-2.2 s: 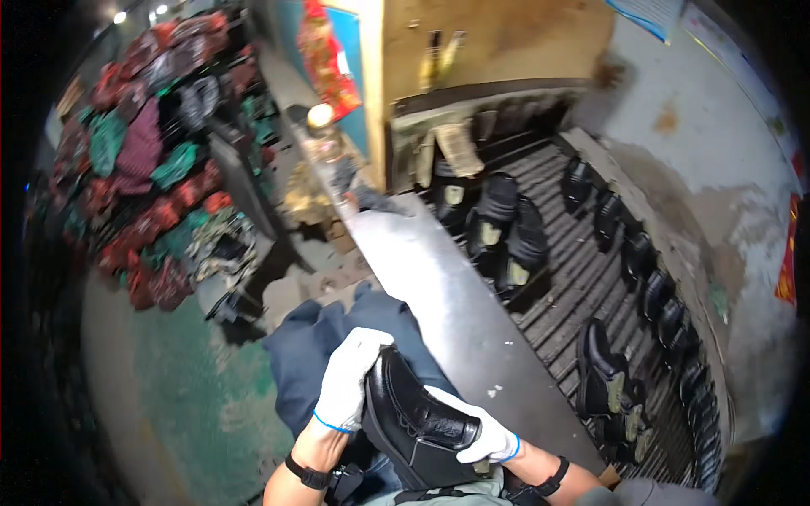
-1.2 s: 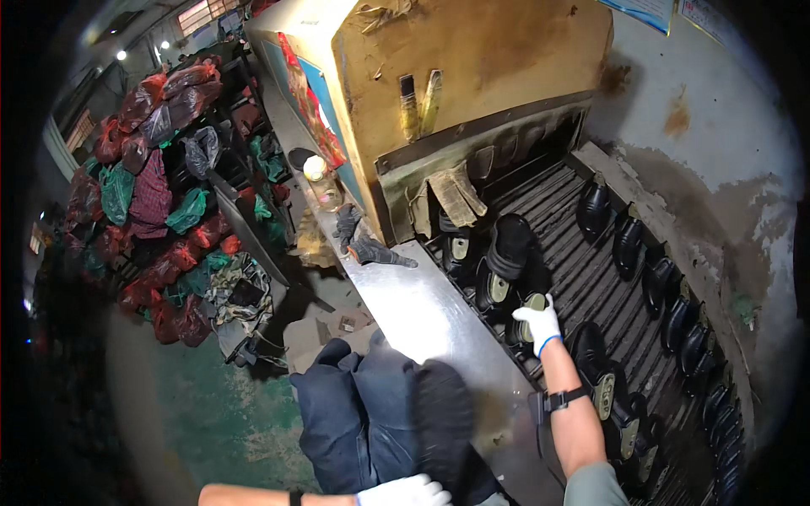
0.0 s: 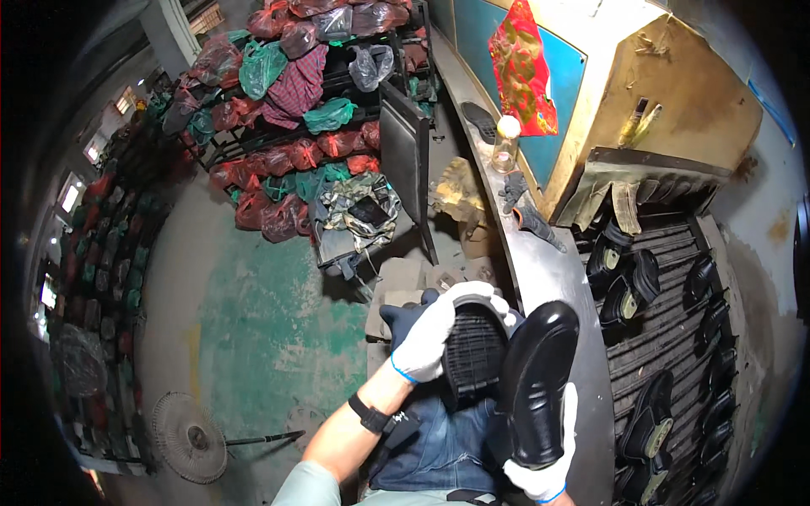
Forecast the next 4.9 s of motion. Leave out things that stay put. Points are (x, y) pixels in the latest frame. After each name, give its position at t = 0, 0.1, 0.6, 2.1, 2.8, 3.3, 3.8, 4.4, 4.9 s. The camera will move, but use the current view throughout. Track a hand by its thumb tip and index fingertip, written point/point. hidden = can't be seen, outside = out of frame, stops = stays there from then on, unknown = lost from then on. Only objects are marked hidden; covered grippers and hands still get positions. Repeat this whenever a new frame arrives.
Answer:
black leather shoe upper on last: (538, 383) (521, 393) (488, 398) (486, 382) (472, 340) (476, 334) (474, 354) (476, 338) (481, 376)
black rubber sole: (475, 354) (468, 358) (470, 331) (498, 436) (475, 368) (481, 369) (481, 412) (479, 353) (483, 434)
left hand: (443, 300)/(492, 292) (435, 303)/(490, 300) (448, 349)/(504, 307) (474, 469)/(492, 454) (476, 412)/(470, 372) (463, 417)/(466, 379) (460, 459)/(474, 422) (469, 398)/(448, 364) (476, 428)/(439, 362)
right hand: (498, 464)/(567, 390) (491, 469)/(553, 396) (489, 460)/(527, 406) (511, 461)/(495, 426) (501, 427)/(499, 386) (510, 422)/(513, 397) (501, 444)/(499, 421) (495, 403)/(506, 353) (475, 443)/(507, 383)

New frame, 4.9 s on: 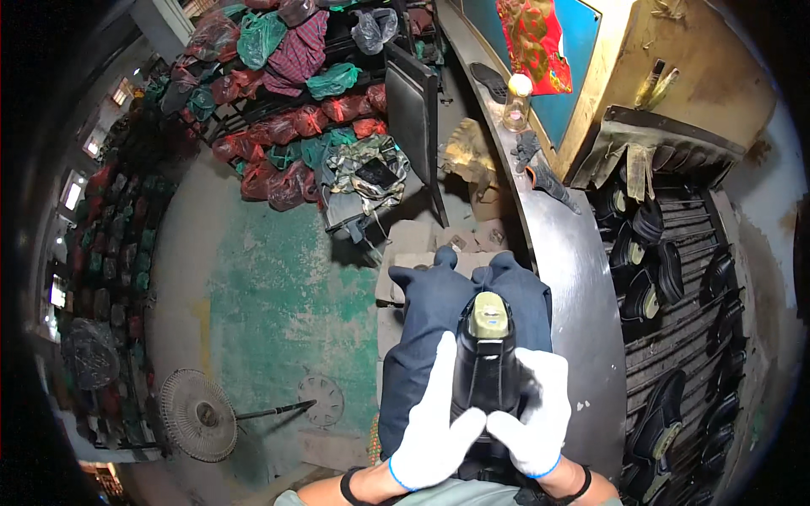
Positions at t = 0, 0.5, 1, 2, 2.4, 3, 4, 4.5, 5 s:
black leather shoe upper on last: (487, 354) (510, 392) (502, 403) (662, 397) stops
black rubber sole: (486, 424) (470, 366) (462, 366) (638, 398) hidden hidden (636, 399) stops
black leather shoe upper on last: (639, 297) (639, 297) (639, 297) (639, 297) (647, 313) (662, 350) (540, 362) (501, 366) (502, 360)
black rubber sole: (670, 272) (670, 272) (670, 272) (670, 272) (662, 311) (507, 380) (480, 325) (475, 304) (480, 299)
left hand: (480, 409)/(442, 336) (504, 453)/(504, 402) (494, 398)/(477, 331) (631, 377)/(649, 339) (636, 380)/(639, 372) (535, 340)/(529, 306) (449, 257)/(508, 259) (479, 274)/(519, 261) (481, 277)/(522, 264)
right hand: (479, 427)/(516, 361) (558, 389)/(519, 379) (518, 461)/(545, 355) (648, 419)/(667, 390) (654, 340)/(660, 331) (669, 382)/(645, 344) (517, 447)/(570, 360) (492, 449)/(541, 368) (492, 439)/(537, 361)

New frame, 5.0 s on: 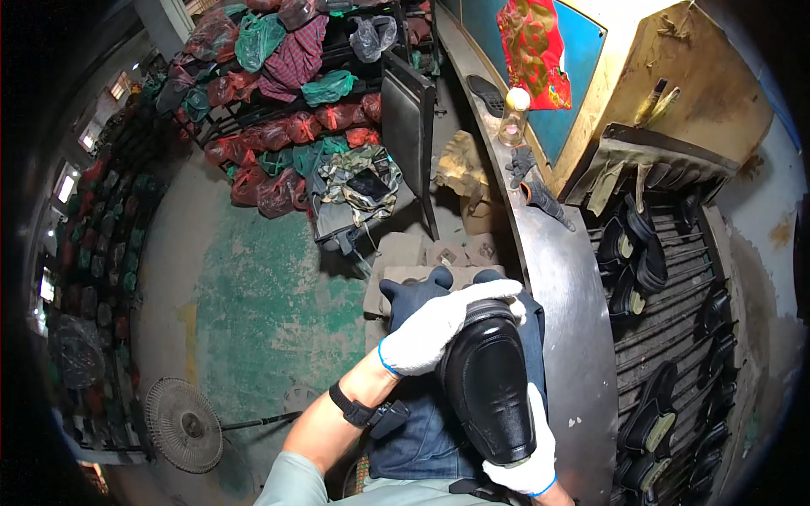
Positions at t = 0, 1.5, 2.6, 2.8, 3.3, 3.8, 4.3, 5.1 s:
black leather shoe upper on last: (490, 390) (474, 376) (464, 338) (470, 362) (491, 413) (432, 413) (470, 428) (564, 435)
black rubber sole: (468, 323) (473, 446) (468, 383) (460, 423) (453, 390) (474, 407) (438, 399) (517, 434)
left hand: (470, 305)/(514, 289) (457, 483)/(473, 471) (460, 397)/(442, 369) (469, 451)/(432, 383) (457, 469)/(466, 431) (414, 371)/(457, 375) (460, 417)/(447, 370) (572, 362)/(572, 353)
right hand: (478, 465)/(527, 387) (486, 503)/(464, 482) (475, 400)/(495, 364) (473, 435)/(500, 393) (521, 426)/(486, 406) (504, 405)/(499, 376) (488, 401)/(491, 328) (572, 487)/(573, 420)

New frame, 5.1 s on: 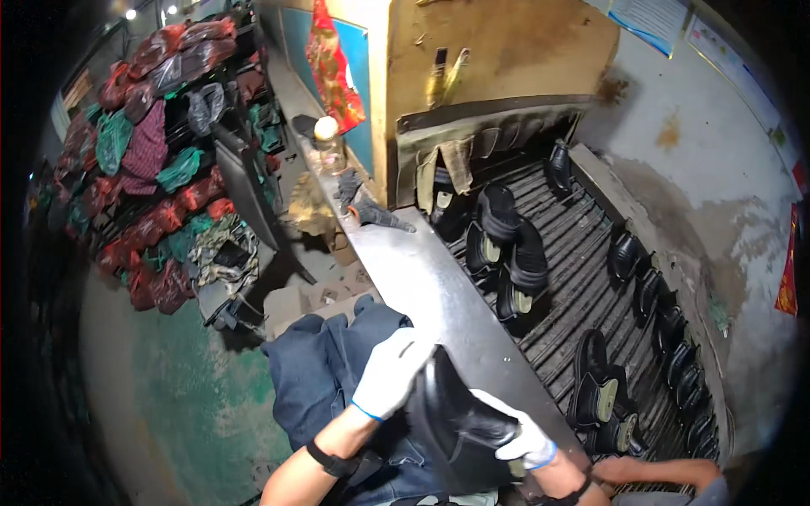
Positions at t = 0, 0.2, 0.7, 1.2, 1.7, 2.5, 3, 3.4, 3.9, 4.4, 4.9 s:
black leather shoe upper on last: (462, 417) (560, 376) (575, 361) stops
black rubber sole: (427, 430) (531, 378) (555, 367) stops
black leather shoe upper on last: (514, 295) (514, 295) (532, 313) (555, 338) (411, 376) (347, 409) (347, 406) (344, 406) (332, 368) (357, 364) (362, 382)
black rubber sole: (528, 257) (528, 257) (534, 325) (378, 425) (363, 439) (319, 355) (323, 348) (327, 354) (338, 357) (384, 412) (395, 434)
left hand: (432, 351)/(435, 341) (516, 345)/(512, 305) (512, 424)/(520, 410) (376, 384)/(349, 351) (317, 393)/(343, 368) (270, 331)/(322, 305) (294, 335)/(327, 305) (287, 346)/(335, 311) (357, 472)/(373, 442) (404, 463)/(422, 446) (410, 472)/(420, 446)
right hand: (501, 460)/(476, 398) (571, 394)/(573, 354) (518, 332)/(526, 324) (578, 350)/(546, 323) (423, 444)/(450, 361) (393, 465)/(405, 399) (391, 462)/(395, 399) (380, 469)/(391, 395) (366, 429)/(352, 343) (360, 418)/(345, 395) (400, 477)/(375, 462)

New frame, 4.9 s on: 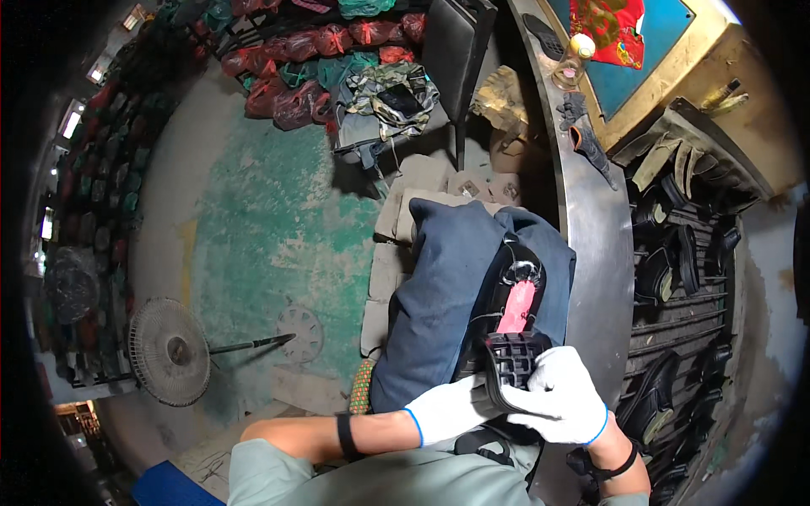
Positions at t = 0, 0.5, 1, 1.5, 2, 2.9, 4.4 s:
black leather shoe upper on last: (514, 301) (515, 281) (522, 249) (539, 355) (529, 358) (499, 346) (482, 350)
black rubber sole: (513, 372) (514, 343) (521, 302) (501, 323) (493, 354) (463, 348) (473, 287)
left hand: (488, 414)/(519, 393) (501, 360)/(506, 317) (515, 315)/(499, 277) (509, 449)/(536, 395) (501, 309)/(492, 270) (464, 297)/(462, 269) (462, 335)/(463, 271)
right hand: (512, 425)/(506, 401) (531, 374)/(539, 329) (530, 326)/(552, 282) (571, 377)/(530, 360) (536, 399)/(521, 353) (501, 416)/(514, 339) (445, 417)/(495, 319)

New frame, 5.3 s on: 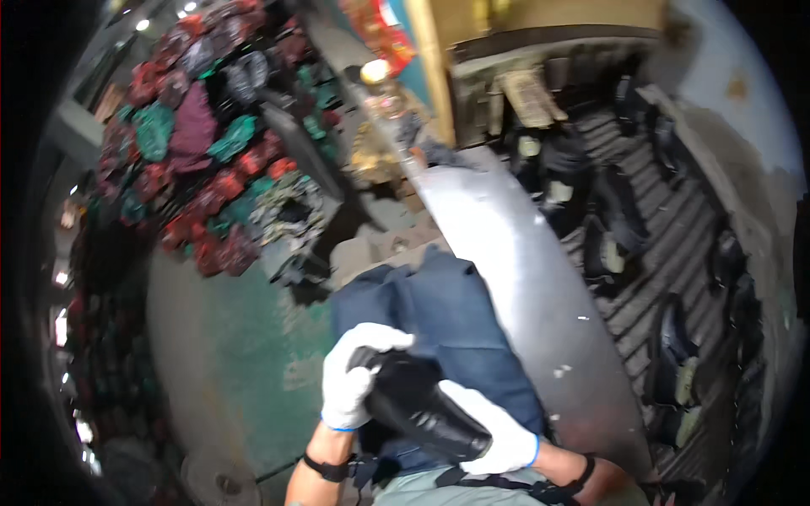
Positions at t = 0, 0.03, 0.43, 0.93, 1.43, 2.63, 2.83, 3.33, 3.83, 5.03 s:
black leather shoe upper on last: (424, 405) (430, 404) (613, 373) (645, 330) stops
black rubber sole: (370, 386) (371, 374) (579, 379) hidden hidden (621, 337) stops
black leather shoe upper on last: (601, 252) (601, 252) (601, 252) (601, 252) (640, 268) (404, 394) (402, 392) (393, 380) (393, 282) (394, 343)
black rubber sole: (621, 209) (621, 209) (621, 209) (550, 304) (436, 388) (356, 327) (358, 323) (348, 329) (404, 355) (389, 381)
left hand: (369, 366)/(395, 352) (377, 364)/(399, 347) (603, 306)/(605, 260) (508, 422)/(534, 400) (441, 340)/(426, 302) (304, 358)/(380, 281) (306, 360)/(381, 283) (332, 400)/(369, 284) (453, 465)/(482, 445) (405, 403)/(375, 365)
right hand: (462, 459)/(447, 388) (465, 457)/(451, 385) (622, 401)/(623, 347) (607, 301)/(643, 266) (655, 312)/(626, 271) (448, 459)/(471, 370) (445, 459)/(470, 368) (438, 443)/(455, 355) (440, 348)/(424, 282) (434, 411)/(439, 372)

